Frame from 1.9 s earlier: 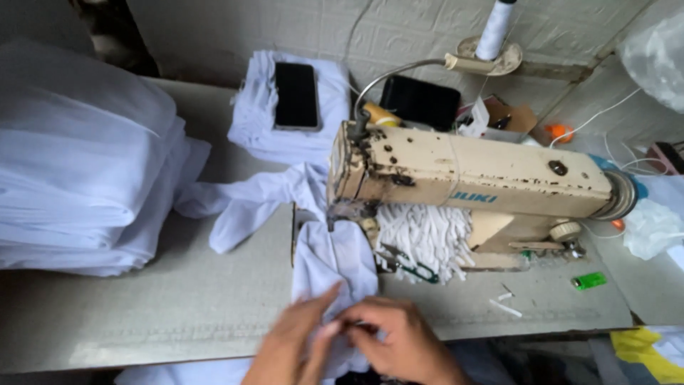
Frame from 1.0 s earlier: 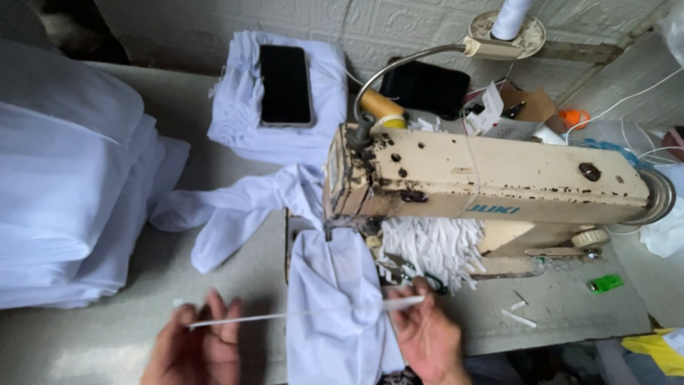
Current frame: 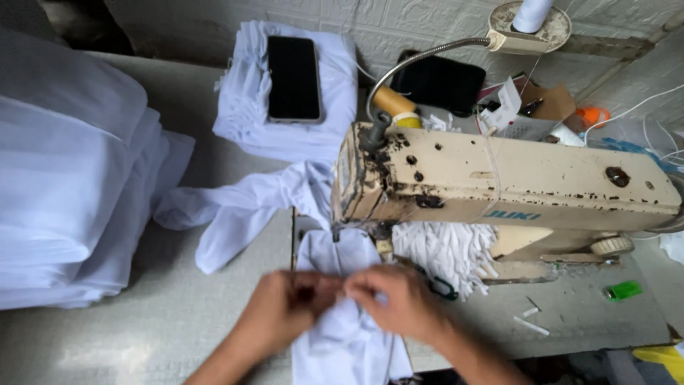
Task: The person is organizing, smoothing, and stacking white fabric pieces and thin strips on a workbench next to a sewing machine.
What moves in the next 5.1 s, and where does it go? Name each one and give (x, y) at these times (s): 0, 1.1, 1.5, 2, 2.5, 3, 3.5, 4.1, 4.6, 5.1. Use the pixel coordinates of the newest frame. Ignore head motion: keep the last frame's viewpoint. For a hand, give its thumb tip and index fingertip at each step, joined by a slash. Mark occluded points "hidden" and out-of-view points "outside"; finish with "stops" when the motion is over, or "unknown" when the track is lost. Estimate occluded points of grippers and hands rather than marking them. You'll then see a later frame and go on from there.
white sewn fabric piece: (344, 321) (342, 305) (342, 305) (339, 300) (340, 301) (364, 312) (329, 309) (290, 289) (295, 290) (311, 278)
thin white elastic strip: (344, 294) (338, 265) (338, 266) (336, 265) (338, 265) hidden hidden (320, 255) (324, 256) hidden
green thread snips: (433, 282) (433, 282) (433, 282) (433, 282) (433, 282) (433, 282) (427, 279) (420, 265) stops
left hand: (333, 292)/(344, 288) (329, 257)/(327, 253) (325, 267)/(334, 245) (317, 255)/(331, 244) (326, 245)/(328, 241) (372, 275)/(350, 232) (348, 276)/(351, 239) (310, 265)/(345, 257) (314, 267)/(350, 257) (325, 322)/(322, 309)
right hand: (350, 289)/(348, 285) (347, 256)/(347, 259) (347, 257)/(342, 253) (361, 250)/(340, 244) (367, 248)/(362, 248) (551, 273)/(553, 261) (417, 281)/(422, 265) (412, 274)/(420, 252) (365, 244)/(371, 254) (344, 315)/(340, 276)

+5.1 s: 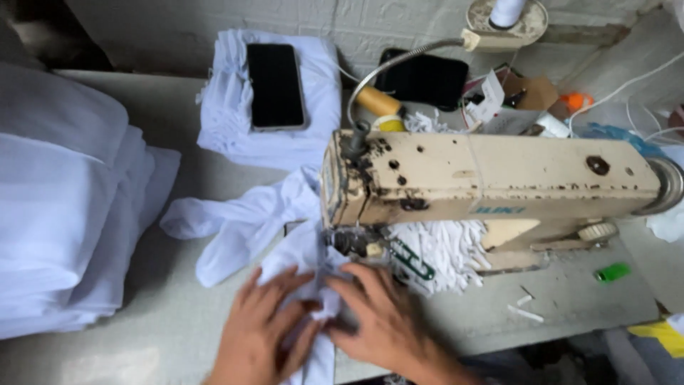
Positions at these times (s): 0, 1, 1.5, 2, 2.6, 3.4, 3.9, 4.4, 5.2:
white sewn fabric piece: (301, 283) (261, 328) (240, 313) (217, 299) (228, 284) (253, 316) (223, 295) (210, 272) (262, 322)
left hand: (319, 325)/(316, 312) outside/(351, 373) (327, 338)/(324, 321) (317, 280)/(329, 263) (316, 343)/(312, 332) (336, 370)/(335, 360) (317, 284)/(331, 262) (299, 305)/(304, 300) (325, 374)/(336, 370)
right hand: (338, 316)/(332, 278) (352, 345)/(356, 296) (340, 374)/(339, 368) (341, 320)/(332, 319) (331, 330)/(326, 310) (354, 363)/(359, 369) (343, 311)/(334, 312) (328, 305)/(331, 289) (350, 356)/(339, 340)

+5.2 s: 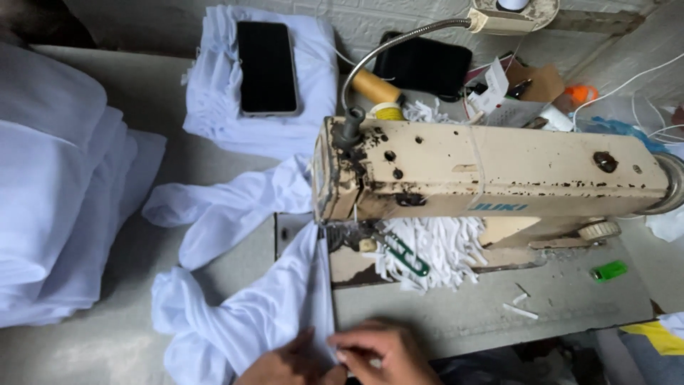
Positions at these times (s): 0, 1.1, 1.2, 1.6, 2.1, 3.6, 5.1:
white sewn fabric piece: (251, 315) (245, 298) (248, 302) (230, 298) (197, 269) (213, 251) (213, 251)
left hand: (315, 370)/(327, 366) (305, 360)/(317, 350) (326, 368)/(314, 369) (310, 319)/(333, 291) (280, 285)/(300, 263) outside unknown
right hand: (341, 353)/(330, 337) (339, 351)/(332, 339) (340, 379)/(330, 364) (345, 367)/(331, 362) (325, 277)/(321, 281) unknown

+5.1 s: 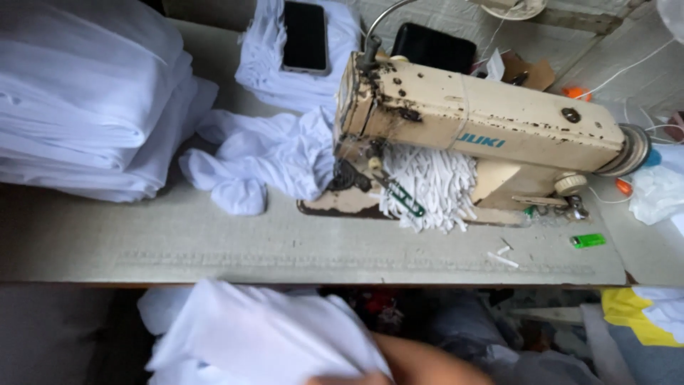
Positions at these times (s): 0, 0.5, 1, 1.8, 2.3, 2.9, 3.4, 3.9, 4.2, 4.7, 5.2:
white sewn fabric piece: (267, 337) (229, 332) (263, 324) (343, 288) (339, 255) (340, 233) (340, 225) stops
thin white elastic strip: hidden hidden hidden hidden hidden hidden hidden (344, 253) (304, 245) (315, 240) (328, 242)
right hand: (283, 358)/(271, 348) (369, 340)/(358, 325) (312, 350)/(296, 325) (361, 266)/(375, 279) (354, 192)/(362, 196) (405, 167)/(414, 171) (419, 179)/(414, 165) (364, 240)/(361, 242) (368, 247)/(362, 243) (417, 233)/(411, 226) (328, 244)/(333, 239)

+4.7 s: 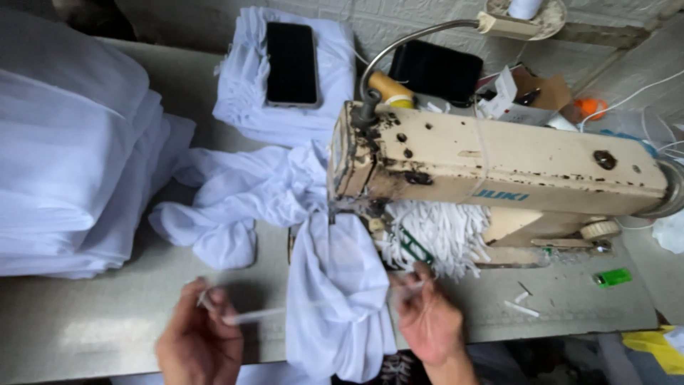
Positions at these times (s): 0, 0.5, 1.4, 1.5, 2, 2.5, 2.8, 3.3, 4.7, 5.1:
white sewn fabric piece: (338, 294) (338, 294) (339, 302) (339, 301) (338, 299) (338, 294) (341, 290) (353, 300) (296, 289) (300, 275)
thin white elastic strip: (310, 306) (325, 315) (331, 260) (332, 260) (327, 267) (332, 250) (341, 254) hidden hidden (321, 238)
left hand: (202, 295)/(209, 298) (320, 320)/(331, 285) (323, 241)/(324, 242) (323, 241)/(324, 238) (312, 249)/(332, 238) (312, 234)/(324, 223) (328, 242)/(332, 228) (363, 257)/(347, 217) (324, 262)/(341, 232) (316, 330)/(311, 289)
right hand: (426, 288)/(418, 278) (325, 319)/(330, 313) (342, 240)/(339, 240) (342, 238)/(342, 238) (359, 242)/(335, 239) (355, 228)/(337, 221) (407, 242)/(404, 228) (538, 253)/(537, 245) (382, 239)/(390, 234) (326, 287)/(335, 251)

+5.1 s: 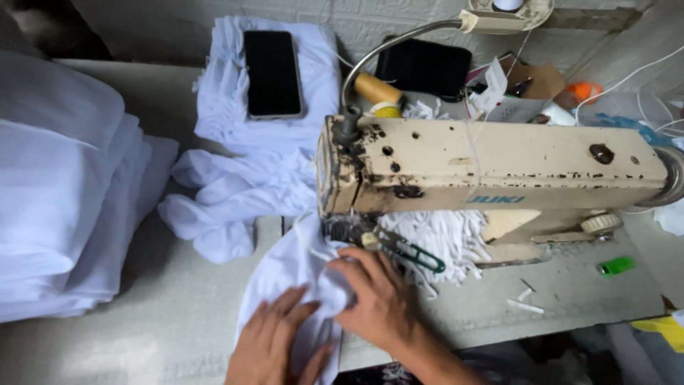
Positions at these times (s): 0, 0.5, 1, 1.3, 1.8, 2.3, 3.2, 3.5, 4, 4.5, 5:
white sewn fabric piece: (297, 289) (210, 306) (253, 318) (236, 309) (216, 293) (233, 300) (250, 316) (232, 301) (212, 288) (226, 281) (258, 307)
left hand: (318, 344)/(310, 303) (314, 278)/(320, 254) (325, 371)/(351, 354) (336, 340)/(331, 328) (315, 272)/(326, 256) (278, 279)/(279, 261) (325, 371)/(345, 355) (324, 338)/(317, 328) (308, 265)/(321, 248) (320, 326)/(309, 317) (332, 370)/(347, 351)
right hand: (323, 303)/(331, 265) (314, 355)/(322, 352) (350, 345)/(347, 304) (342, 356)/(343, 354) (338, 314)/(330, 311) (325, 285)/(316, 259) (345, 343)/(343, 304) (337, 353)/(335, 351) (334, 289)/(324, 289) (318, 324)/(314, 314) (348, 331)/(350, 311)

